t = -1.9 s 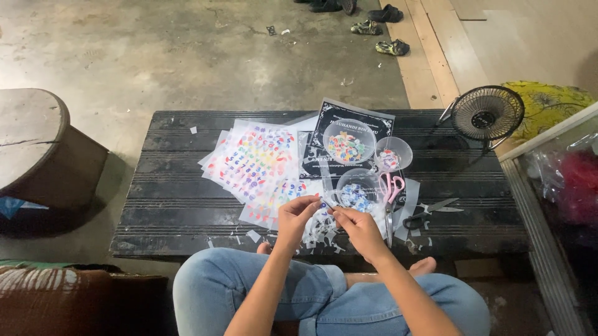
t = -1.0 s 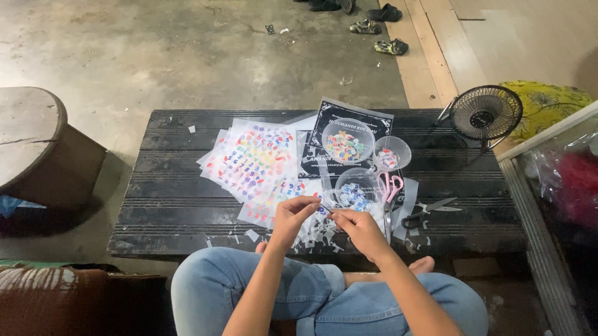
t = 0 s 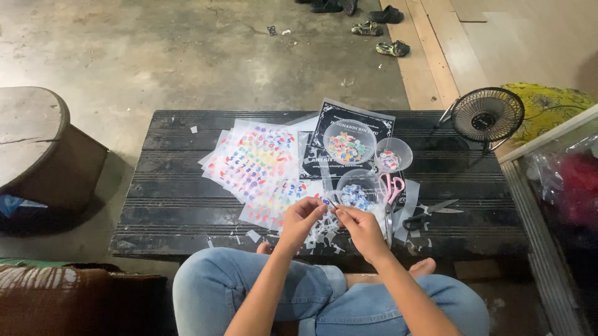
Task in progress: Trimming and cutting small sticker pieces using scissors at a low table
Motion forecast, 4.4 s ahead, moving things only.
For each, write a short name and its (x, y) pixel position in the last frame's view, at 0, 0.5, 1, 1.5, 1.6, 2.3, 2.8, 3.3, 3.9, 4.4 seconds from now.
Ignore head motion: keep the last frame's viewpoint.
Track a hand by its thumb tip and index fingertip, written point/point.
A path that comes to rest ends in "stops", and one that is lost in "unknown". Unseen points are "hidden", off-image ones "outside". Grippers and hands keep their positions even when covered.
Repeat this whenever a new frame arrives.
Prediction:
small black thread snips: (336, 209) (334, 210) (333, 210) (333, 210) (333, 209) (332, 209) (332, 212) (333, 216) (335, 223) (338, 230)
small blue sticker piece: (324, 202) (324, 204) (324, 206) (324, 204) (324, 205) (322, 202) (324, 207) (325, 216) (329, 222) (330, 230)
left hand: (325, 209)/(325, 208) (321, 205)/(321, 205) (319, 202)/(321, 206) (320, 201)/(321, 206) (320, 201)/(321, 206) (325, 208)/(325, 210) (326, 211)/(327, 212) (322, 218)/(325, 219) (324, 226)/(326, 226) (326, 234)/(331, 231)
right hand: (337, 211)/(331, 207) (338, 212)/(331, 209) (337, 213)/(330, 209) (336, 213)/(330, 209) (336, 212)/(330, 209) (336, 213)/(330, 208) (335, 215)/(328, 209) (340, 220)/(330, 216) (342, 223)/(331, 220) (346, 231)/(335, 230)

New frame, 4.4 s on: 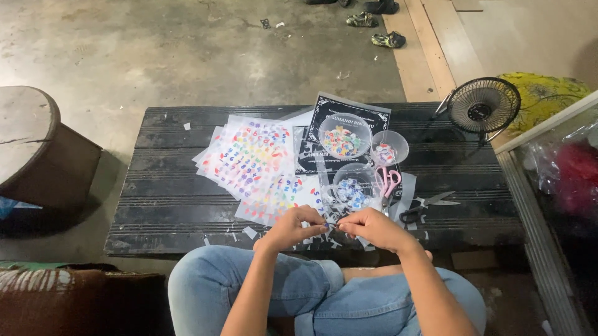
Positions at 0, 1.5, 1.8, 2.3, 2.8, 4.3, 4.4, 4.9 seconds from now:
small black thread snips: (336, 226) (337, 209) (338, 201) (375, 180) (386, 175) (359, 193) (358, 188) (348, 193)
small blue sticker piece: (328, 226) (327, 211) (331, 216) (364, 189) hidden hidden hidden hidden
clear strip of number stickers: (317, 197) (317, 197) (317, 197) (317, 197) (317, 197) (347, 190) (349, 186) (340, 196)
left hand: (324, 230)/(329, 227) (321, 219)/(321, 217) (323, 218)/(324, 216) (308, 202)/(309, 204) (318, 231)/(319, 216) (340, 226)/(334, 202) (344, 231)/(343, 206) (318, 214)/(315, 203)
right hand: (344, 227)/(333, 226) (326, 211)/(326, 209) (334, 210)/(332, 211) (365, 191)/(366, 193) (381, 179)/(379, 185) (346, 195)/(348, 199) (345, 190)/(349, 198) (330, 199)/(339, 206)

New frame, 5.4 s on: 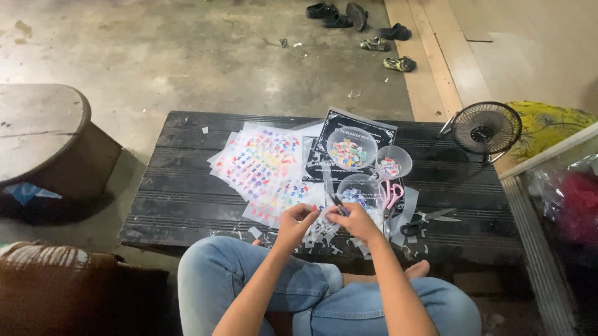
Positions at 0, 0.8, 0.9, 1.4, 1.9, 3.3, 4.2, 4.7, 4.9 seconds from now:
small black thread snips: (340, 205) (352, 201) (354, 201) (353, 220) (329, 219) (335, 219) (339, 214) stops
clear strip of number stickers: (323, 211) (326, 207) (326, 207) (325, 201) (315, 192) (329, 202) stops
left hand: (318, 214)/(317, 216) (315, 213)/(317, 213) (316, 213)/(317, 213) (309, 207)/(312, 207) (298, 204)/(304, 202) (312, 209)/(315, 208) stops
right hand: (327, 218)/(329, 217) (337, 209)/(336, 210) (336, 207)/(336, 207) (344, 220)/(341, 221) (327, 225)/(321, 219) (337, 222)/(328, 215) (341, 220)/(335, 211) (340, 218)/(327, 223) (340, 221)/(331, 214)

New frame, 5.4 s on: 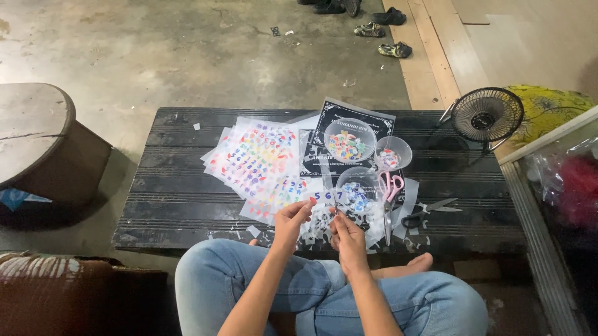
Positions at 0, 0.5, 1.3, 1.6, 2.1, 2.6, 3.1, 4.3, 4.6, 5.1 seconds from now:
small black thread snips: (336, 211) (339, 211) (339, 208) (339, 209) (336, 208) (323, 199) (325, 204) (319, 198) (321, 199) (325, 200)
clear strip of number stickers: (326, 196) (327, 197) (330, 197) (328, 197) (322, 199) (311, 196) (313, 199) (280, 192) (285, 195) (285, 195)
left hand: (310, 204)/(312, 202) (312, 206)/(315, 204) (314, 208)/(317, 206) (313, 207)/(316, 206) (313, 207)/(315, 206) (304, 205)/(304, 206) (303, 206)/(303, 206) (305, 207)/(277, 191) (306, 205)/(279, 190) (308, 207)/(287, 193)
right hand: (338, 218)/(331, 209) (339, 217)/(333, 208) (339, 218)/(334, 207) (339, 218)/(334, 207) (336, 215)/(332, 206) (323, 207)/(319, 202) (324, 210)/(321, 204) (323, 207)/(326, 193) (328, 210)/(330, 195) (325, 205)/(324, 198)

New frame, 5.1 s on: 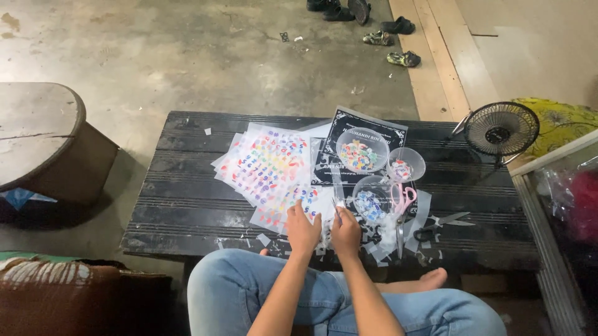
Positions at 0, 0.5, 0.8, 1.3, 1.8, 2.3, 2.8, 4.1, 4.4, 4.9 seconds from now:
small black thread snips: (336, 209) (344, 215) (343, 216) (354, 217) (343, 215) (350, 221) (363, 222) (345, 219) stops
small blue sticker piece: hidden (327, 212) (329, 214) (317, 209) (327, 213) (336, 221) (324, 218) (335, 213) stops
left hand: (320, 216)/(298, 201) (326, 212)/(326, 212) (326, 213)/(325, 212) (315, 208)/(315, 207) (325, 213)/(324, 211) (334, 224)/(333, 221) (324, 219)/(323, 219) (329, 215)/(328, 213) stops
right hand: (337, 214)/(336, 207) (329, 214)/(337, 206) (331, 217)/(334, 216) (343, 218)/(344, 216) (333, 211)/(329, 215) (339, 218)/(337, 224) (365, 210)/(353, 211) (350, 228)/(338, 223) (348, 227)/(341, 220) (349, 227)/(343, 219)

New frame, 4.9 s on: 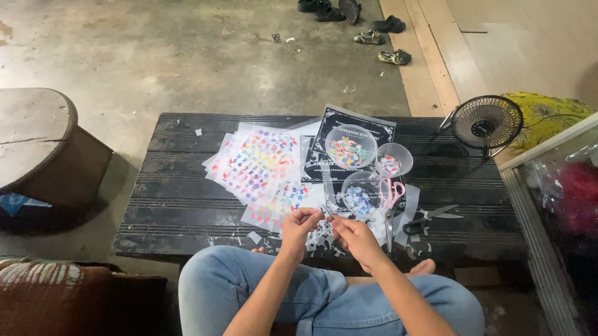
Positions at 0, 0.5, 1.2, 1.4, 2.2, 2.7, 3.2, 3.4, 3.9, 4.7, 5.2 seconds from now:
small black thread snips: (333, 218) (333, 218) (332, 216) (333, 218) (333, 216) (334, 217) (345, 215) (345, 215) (338, 215) (335, 215) (340, 213)
small blue sticker piece: (324, 214) (323, 212) (321, 210) (321, 210) (325, 211) (328, 213) (330, 219) (334, 222) (326, 213) stops
left hand: (320, 214)/(318, 213) (320, 213)/(318, 211) (322, 216)/(319, 205) (322, 215)/(319, 204) (324, 218)/(322, 206) (327, 217)/(326, 208) (327, 221)/(326, 217) (333, 225)/(332, 222) (321, 213)/(322, 216) stops
right hand: (336, 224)/(331, 216) (337, 223)/(331, 216) (336, 223)/(331, 215) (336, 222)/(331, 215) (337, 220)/(331, 214) (337, 221)/(331, 215) (335, 219)/(333, 217) (337, 221)/(335, 223) (340, 215)/(331, 212) (339, 217)/(328, 213) (345, 210)/(332, 217)

